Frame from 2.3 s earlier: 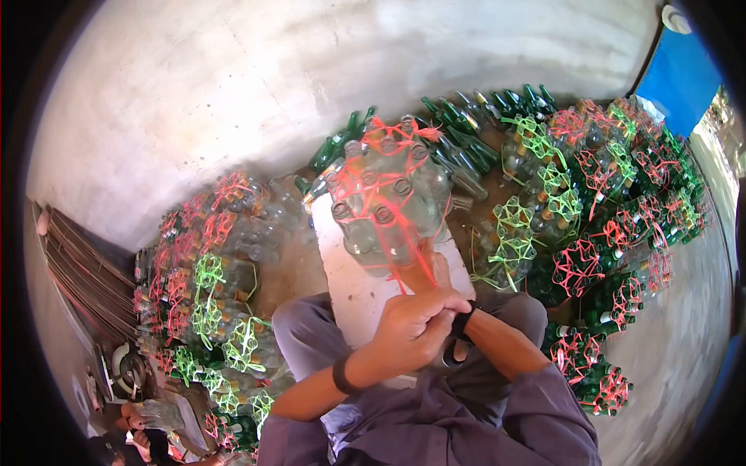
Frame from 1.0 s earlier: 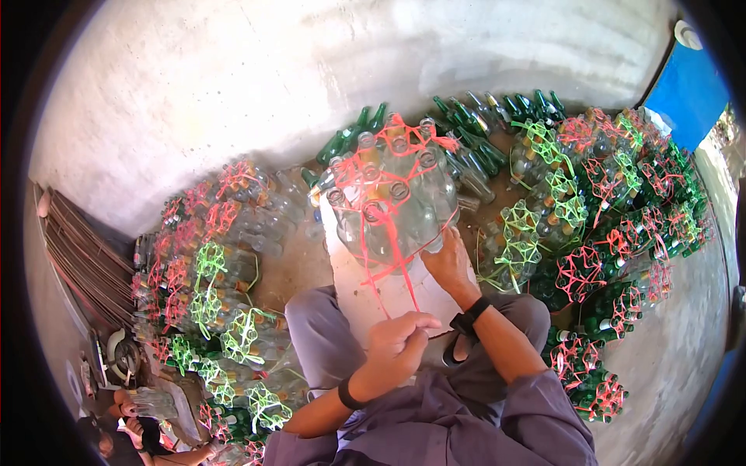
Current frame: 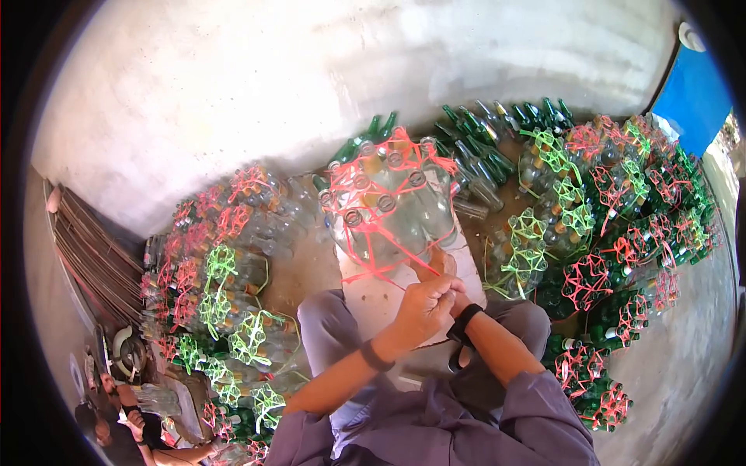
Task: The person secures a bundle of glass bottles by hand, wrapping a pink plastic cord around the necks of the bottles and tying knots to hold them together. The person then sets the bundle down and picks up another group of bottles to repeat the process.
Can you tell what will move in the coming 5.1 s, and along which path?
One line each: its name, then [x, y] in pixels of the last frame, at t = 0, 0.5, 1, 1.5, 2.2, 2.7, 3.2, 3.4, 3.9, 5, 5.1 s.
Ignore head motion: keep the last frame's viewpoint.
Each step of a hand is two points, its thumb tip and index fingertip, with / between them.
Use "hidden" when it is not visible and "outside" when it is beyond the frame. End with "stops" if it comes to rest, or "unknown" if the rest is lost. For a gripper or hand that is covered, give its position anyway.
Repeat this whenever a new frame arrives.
pink plastic cord: [404, 252] [399, 258] [399, 265] [398, 260] [399, 256] [404, 255] [404, 254] [406, 253] [402, 256] [398, 233] [399, 231]
left hand: [451, 294]/[459, 290] [434, 309]/[444, 302] [430, 310]/[440, 306] [430, 306]/[439, 301] [425, 304]/[434, 304] [418, 298]/[429, 297] [423, 301]/[434, 301] [429, 301]/[441, 300] [435, 312]/[446, 309] [371, 289]/[375, 272] [359, 265]/[364, 246]
right hand: [411, 258]/[430, 240] [421, 263]/[433, 250] [455, 244]/[456, 209] [440, 242]/[452, 206] [408, 189]/[425, 155] [413, 178]/[418, 164] [408, 181]/[415, 156] [413, 176]/[422, 152] [411, 191]/[427, 157] [408, 245]/[401, 248] [409, 244]/[402, 248]

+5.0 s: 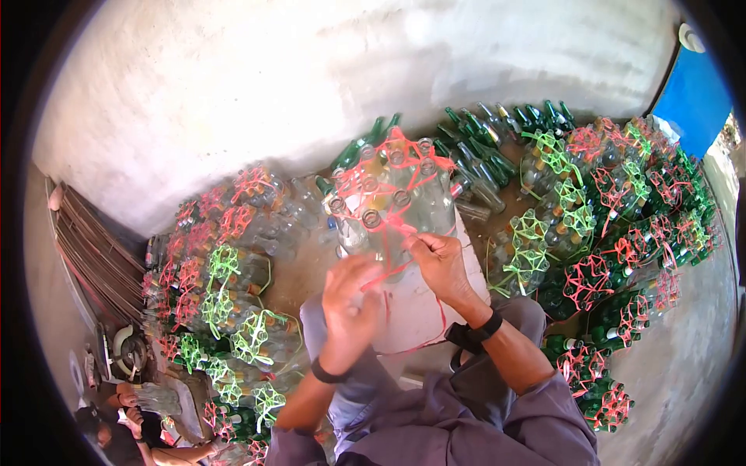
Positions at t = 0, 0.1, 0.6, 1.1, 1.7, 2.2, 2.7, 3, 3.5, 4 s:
pink plastic cord: [402, 231] [403, 229] [402, 225] [390, 217] [403, 219] [402, 228] stops
left hand: [376, 285]/[380, 268] [364, 261]/[370, 243] [369, 219]/[378, 210] [372, 222]/[376, 212] [380, 224]/[380, 211] [374, 224]/[378, 208] [336, 211]/[342, 200] [341, 217]/[349, 207] [342, 220]/[350, 211] [371, 223]/[376, 208]
right hand: [412, 242]/[405, 246] [413, 242]/[406, 246] [417, 240]/[409, 246] [407, 214]/[402, 221] [419, 224]/[415, 232] [413, 236]/[416, 246] [414, 245]/[413, 254] [416, 245]/[414, 256] [419, 247]/[418, 258] [419, 238]/[422, 248]

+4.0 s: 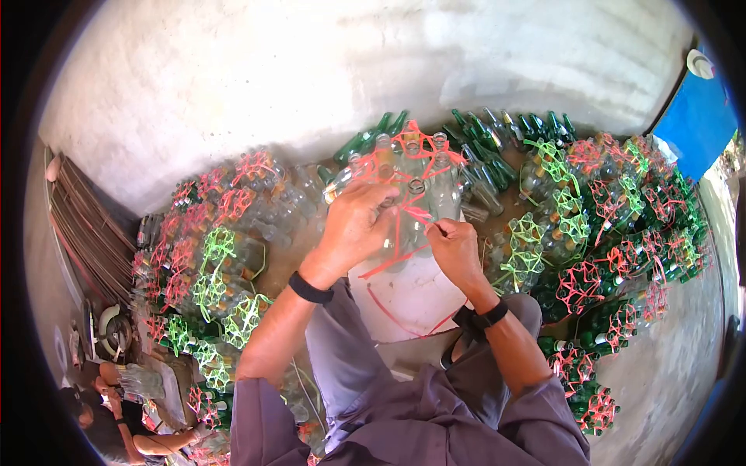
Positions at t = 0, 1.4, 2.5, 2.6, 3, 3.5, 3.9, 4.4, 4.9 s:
left hand: [388, 206]/[395, 192] [393, 209]/[416, 173] [377, 186]/[389, 176] [375, 179]/[387, 173] [377, 165]/[384, 163] [381, 160]/[388, 159] stops
right hand: [429, 227]/[431, 237] [402, 220]/[403, 239] [428, 225]/[423, 245] [428, 224]/[422, 243] [429, 219]/[424, 238] [426, 216]/[421, 233] stops

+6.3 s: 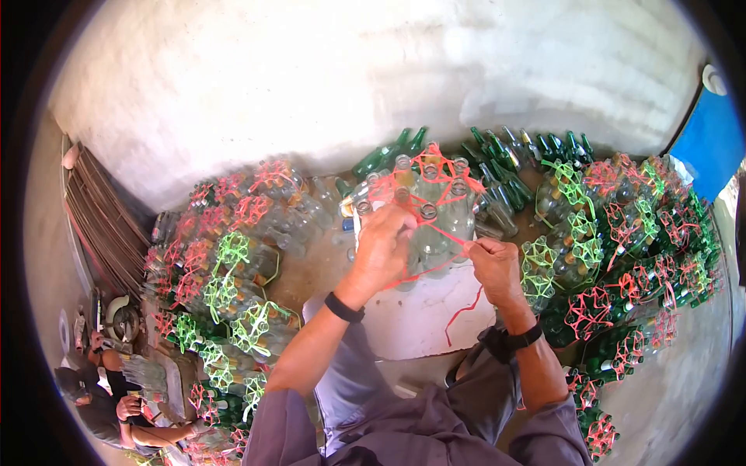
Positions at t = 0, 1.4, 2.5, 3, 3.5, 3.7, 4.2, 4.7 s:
pink plastic cord: [445, 234] [420, 239] [393, 212] [401, 210] [398, 248] [403, 239] [401, 236] [367, 249]
right hand: [469, 246]/[463, 255] [422, 257]/[429, 254] [360, 258]/[362, 235] [356, 250]/[365, 230] [403, 217]/[414, 196] [487, 168]/[486, 173] [473, 178]/[455, 181] [485, 212]/[473, 213]

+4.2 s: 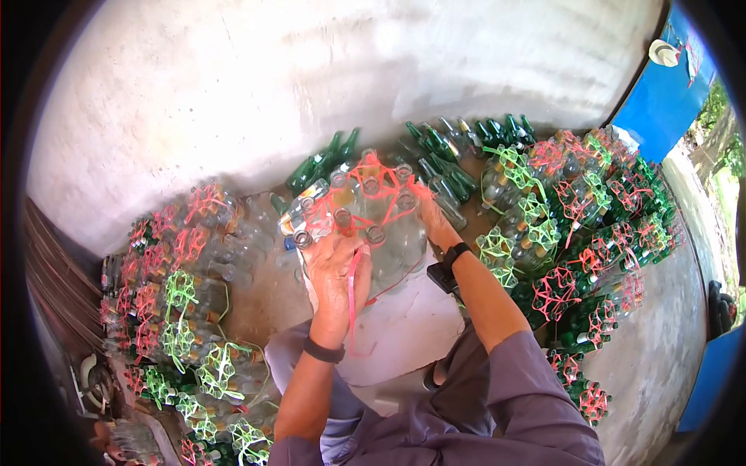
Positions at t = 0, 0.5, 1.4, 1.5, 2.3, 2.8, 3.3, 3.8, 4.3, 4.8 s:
bundle of clear glass bottles: [364, 225] [371, 243] [379, 256] [373, 263] [372, 261] [371, 260] [369, 266] stops
pink plastic cord: [352, 268] [318, 291] [311, 318] [311, 322] [317, 324] [324, 323] [359, 293] [353, 267] [349, 269] [334, 265]
left hand: [365, 250]/[363, 248] [344, 264]/[341, 262] [332, 292]/[331, 289] [330, 294]/[328, 290] [331, 301]/[328, 292] [325, 300]/[325, 287] [317, 286]/[316, 280] [326, 271]/[317, 275] [320, 275]/[324, 278] [318, 277]/[322, 278]
right hand: [419, 184]/[399, 188] [437, 218]/[422, 219] [451, 276]/[440, 274] [451, 287]/[446, 284] [319, 335]/[326, 326] [320, 324]/[325, 325] [372, 302]/[377, 296] [357, 247]/[362, 244] [351, 252]/[355, 255] [344, 256]/[356, 265]

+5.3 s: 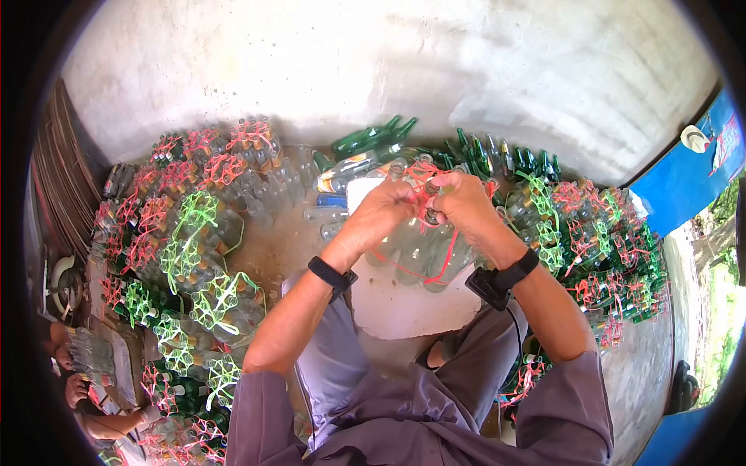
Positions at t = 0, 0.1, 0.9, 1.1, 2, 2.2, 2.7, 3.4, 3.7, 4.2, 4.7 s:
right hand: [431, 203]/[434, 185] [430, 202]/[432, 184] [431, 190]/[425, 182] [433, 190]/[424, 183] [432, 188]/[429, 178] [434, 186]/[427, 178] [434, 189]/[431, 175] [433, 195]/[434, 183] [433, 199]/[433, 184] [444, 214]/[450, 195] [428, 210]/[431, 198]

